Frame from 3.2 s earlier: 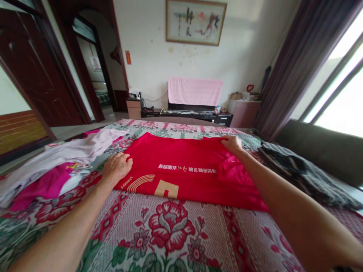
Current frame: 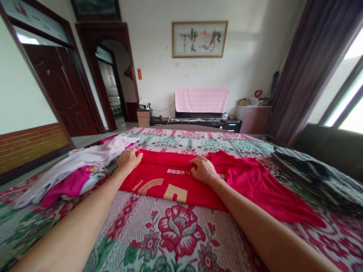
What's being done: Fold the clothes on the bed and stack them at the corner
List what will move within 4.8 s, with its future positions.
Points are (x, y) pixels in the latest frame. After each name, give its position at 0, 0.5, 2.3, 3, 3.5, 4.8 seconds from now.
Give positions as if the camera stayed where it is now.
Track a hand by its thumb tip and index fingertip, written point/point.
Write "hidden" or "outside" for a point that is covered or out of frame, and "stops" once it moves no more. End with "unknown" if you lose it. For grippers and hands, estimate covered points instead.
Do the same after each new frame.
right hand: (195, 168)/(190, 166) (197, 165)/(193, 166) (200, 164)/(197, 166) (204, 156)/(202, 159) (230, 156)/(226, 154) (226, 169)/(224, 172)

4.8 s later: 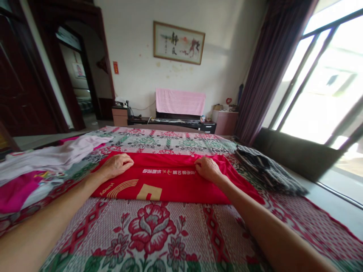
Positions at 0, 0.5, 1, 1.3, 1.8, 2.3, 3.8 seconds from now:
red T-shirt with gold print: (174, 178) (174, 179) (175, 179) (171, 177) (165, 177) stops
left hand: (132, 163)/(133, 166) (129, 157)/(130, 160) (123, 160)/(118, 156) (124, 161)/(117, 157) (171, 165)/(168, 160) (181, 168)/(183, 163) (219, 181)/(228, 182)
right hand: (199, 165)/(197, 168) (196, 160)/(196, 165) (187, 173)/(184, 165) (186, 173)/(183, 166) (189, 172)/(184, 166) (219, 157)/(213, 154) (230, 162)/(224, 158)

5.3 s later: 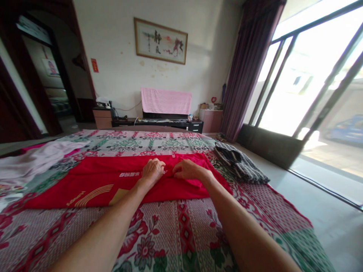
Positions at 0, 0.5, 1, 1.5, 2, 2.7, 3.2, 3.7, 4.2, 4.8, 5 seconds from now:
red T-shirt with gold print: (139, 181) (138, 181) (140, 182) (140, 182) (143, 180) (150, 181) stops
left hand: (162, 166)/(165, 167) (161, 166)/(165, 164) (168, 169)/(165, 162) (170, 166)/(169, 160) (175, 178)/(172, 170) (150, 170)/(146, 166) (150, 170)/(146, 166) (150, 167)/(146, 164) (151, 169)/(141, 164) (126, 172)/(125, 167) (123, 173)/(119, 168)
right hand: (177, 175)/(171, 177) (182, 175)/(177, 175) (176, 169)/(172, 163) (176, 168)/(174, 163) (186, 166)/(179, 161) (202, 157)/(204, 157) (203, 153)/(204, 153) (183, 153)/(182, 151) (174, 162)/(174, 157) (163, 169)/(159, 167) (163, 167)/(161, 170)

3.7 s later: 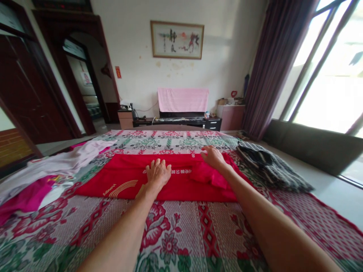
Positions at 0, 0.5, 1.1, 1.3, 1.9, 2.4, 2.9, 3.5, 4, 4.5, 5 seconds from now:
left hand: (169, 166)/(165, 163) (170, 168)/(161, 162) (147, 169)/(147, 165) (145, 170)/(142, 165) (125, 165)/(119, 162) (106, 165)/(101, 170) (109, 167)/(100, 172) (100, 176)/(93, 178) (101, 177)/(94, 177) (101, 177)/(95, 174) (104, 173)/(107, 170)
right hand: (202, 153)/(201, 150) (192, 162)/(192, 157) (182, 169)/(178, 166) (182, 166)/(179, 169) (174, 172)/(172, 164) (174, 173)/(172, 164) (174, 172)/(172, 164) (169, 166)/(168, 163) (115, 162)/(112, 164) unknown

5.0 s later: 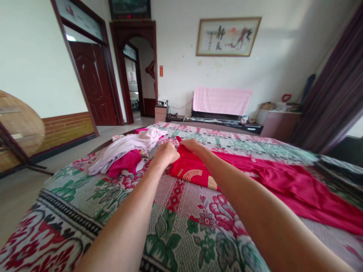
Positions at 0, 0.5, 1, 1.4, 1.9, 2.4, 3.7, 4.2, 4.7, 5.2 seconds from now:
red T-shirt with gold print: (241, 175) (266, 183) (265, 184) (266, 185) (264, 184) (263, 184) (272, 183) (271, 181) (271, 181) (263, 180)
left hand: (176, 157)/(175, 155) (211, 170)/(212, 168) (219, 178)/(220, 175) (225, 180)/(228, 175) (207, 167)/(206, 163) (213, 179)/(200, 164) (198, 169)/(199, 168) (193, 172)/(198, 169) (201, 176)/(200, 169) (200, 177)/(194, 163)
right hand: (179, 144)/(182, 148) (214, 154)/(214, 157) (219, 160)/(217, 151) (224, 159)/(218, 149) (226, 160)/(219, 152) (218, 159)/(217, 153) (233, 191)/(224, 184) (238, 189)/(230, 189) (233, 189)/(227, 189) (233, 190)/(227, 190)

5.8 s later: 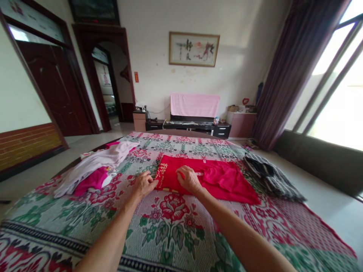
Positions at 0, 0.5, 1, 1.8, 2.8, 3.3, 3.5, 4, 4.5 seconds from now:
red T-shirt with gold print: (204, 177) (205, 179) (198, 178) (195, 177) (202, 179) stops
left hand: (156, 180)/(153, 185) (158, 182)/(153, 187) (145, 175)/(144, 180) (170, 171)/(171, 169) (176, 177)/(179, 175) (177, 184)/(175, 175) (178, 186)/(175, 175) (171, 181)/(167, 179) (171, 183)/(167, 185)
right hand: (179, 174)/(175, 174) (161, 158)/(163, 159) (156, 157)/(157, 159) (178, 146)/(178, 148) (193, 160)/(193, 155) (183, 177)/(183, 169) stops

